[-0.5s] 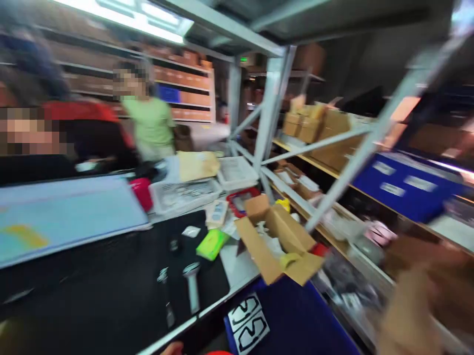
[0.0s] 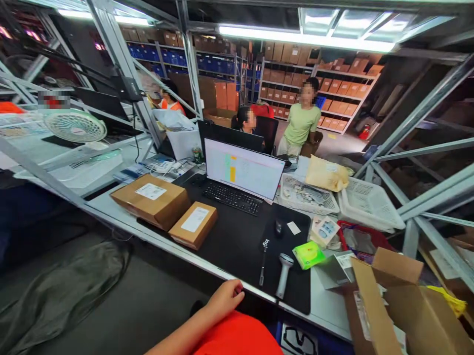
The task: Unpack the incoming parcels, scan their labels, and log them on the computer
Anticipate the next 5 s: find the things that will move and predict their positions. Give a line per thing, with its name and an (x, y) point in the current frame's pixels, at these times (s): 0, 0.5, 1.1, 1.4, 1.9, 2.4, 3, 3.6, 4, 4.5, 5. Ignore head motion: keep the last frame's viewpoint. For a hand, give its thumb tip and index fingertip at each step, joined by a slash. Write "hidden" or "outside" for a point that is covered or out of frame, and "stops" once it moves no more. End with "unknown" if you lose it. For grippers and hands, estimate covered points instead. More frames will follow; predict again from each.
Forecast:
small cardboard parcel with label: (194, 224) (194, 224) (193, 224) (193, 223) (194, 221) (194, 221) (194, 218) (211, 214) (219, 225) (222, 226) (219, 220)
gray handheld barcode scanner: (284, 271) (284, 271) (284, 271) (284, 271) (284, 271) (284, 271) (284, 271) (283, 266) (250, 254) (249, 255) (245, 250)
left hand: (239, 281)/(235, 274) (174, 230)/(162, 226) (195, 235)/(180, 218) (194, 234)/(181, 218) (195, 234)/(182, 218) (194, 235)/(181, 218) (196, 230)/(182, 216) (207, 232)/(199, 208) (210, 243)/(220, 224) (210, 244)/(222, 228) (211, 239)/(220, 223)

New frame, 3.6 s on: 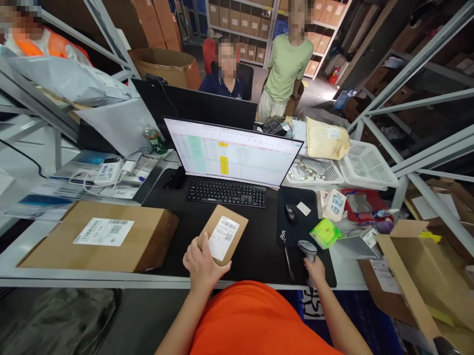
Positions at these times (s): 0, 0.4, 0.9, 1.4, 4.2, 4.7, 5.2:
small cardboard parcel with label: (223, 235) (236, 243) (240, 243) (234, 235) (212, 247) stops
gray handheld barcode scanner: (308, 252) (281, 260) (281, 263) (276, 260) hidden hidden (274, 270)
left hand: (226, 259)/(203, 233) (234, 268)/(237, 242) (234, 269)/(242, 245) (231, 261)/(237, 240) unknown
right hand: (304, 258)/(305, 257) (279, 272)/(277, 269) (281, 277)/(277, 272) (271, 273)/(269, 264) unknown

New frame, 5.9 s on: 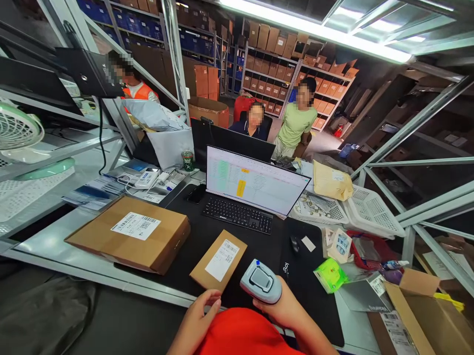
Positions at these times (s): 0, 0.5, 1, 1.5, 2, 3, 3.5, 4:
gray handheld barcode scanner: (261, 283) (258, 283) (263, 271) (266, 273) (280, 260) (281, 255) (277, 257) (280, 258)
left hand: (221, 298)/(221, 295) (226, 289)/(226, 286) (224, 289)/(225, 285) (225, 287)/(225, 285) (225, 291)/(227, 286) stops
right hand: (250, 305)/(248, 290) (251, 305)/(246, 288) (254, 295)/(252, 279) (256, 289)/(257, 276) (267, 270)/(270, 264) (268, 267)/(272, 261) (267, 274)/(266, 264) (278, 273)/(273, 270)

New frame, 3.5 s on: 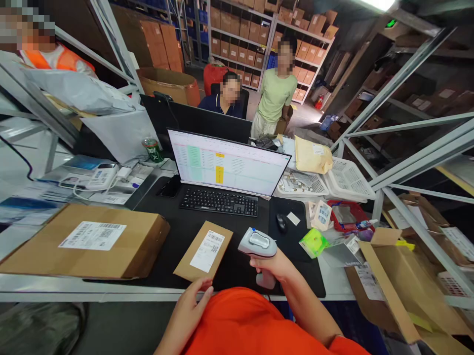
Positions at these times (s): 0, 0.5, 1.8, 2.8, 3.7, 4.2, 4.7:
small cardboard parcel with label: (204, 252) (204, 252) (204, 252) (205, 253) (209, 251) (218, 251) (210, 255)
gray handheld barcode scanner: (258, 246) (261, 246) (241, 255) (230, 247) (229, 245) (256, 244) (276, 252)
left hand: (211, 286)/(212, 281) (210, 287)/(211, 281) (208, 286)/(210, 280) (193, 269)/(182, 259) (215, 270)/(192, 243) (218, 273)/(204, 244) (203, 273)/(212, 267)
right hand: (249, 265)/(249, 254) (260, 262)/(256, 258) (241, 273)/(238, 264) (232, 263)/(232, 260) (229, 259)/(229, 258) (255, 254)/(256, 249) unknown

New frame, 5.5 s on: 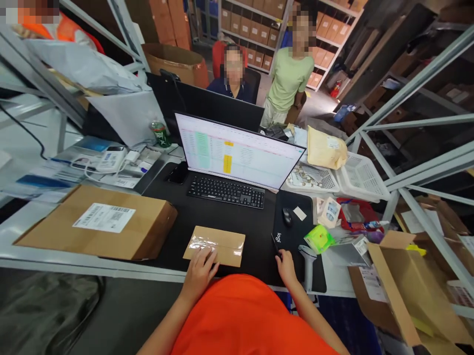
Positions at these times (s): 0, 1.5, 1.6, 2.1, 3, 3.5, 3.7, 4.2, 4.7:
slim black utility knife: (277, 249) (200, 244) (191, 244) (197, 250) (267, 244) (272, 244) stops
left hand: (214, 260)/(218, 249) (207, 266)/(212, 256) (207, 265)/(213, 255) (207, 264)/(213, 257) (206, 255)/(220, 244) (210, 254)/(218, 252) (214, 256)/(214, 261) (210, 273)/(220, 261) (207, 254)/(191, 239)
right hand: (277, 255)/(275, 251) (223, 243)/(218, 236) (217, 243)/(210, 236) (220, 248)/(214, 241) (272, 246)/(266, 239) (231, 237)/(223, 228) (232, 239)/(224, 231) (225, 243)/(226, 225) (228, 236)/(227, 224)

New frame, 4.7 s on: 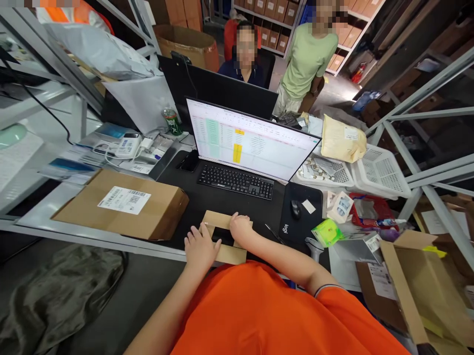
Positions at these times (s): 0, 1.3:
left hand: (215, 239)/(200, 225) (228, 236)/(237, 224)
right hand: (236, 224)/(234, 213) (278, 248)/(268, 241)

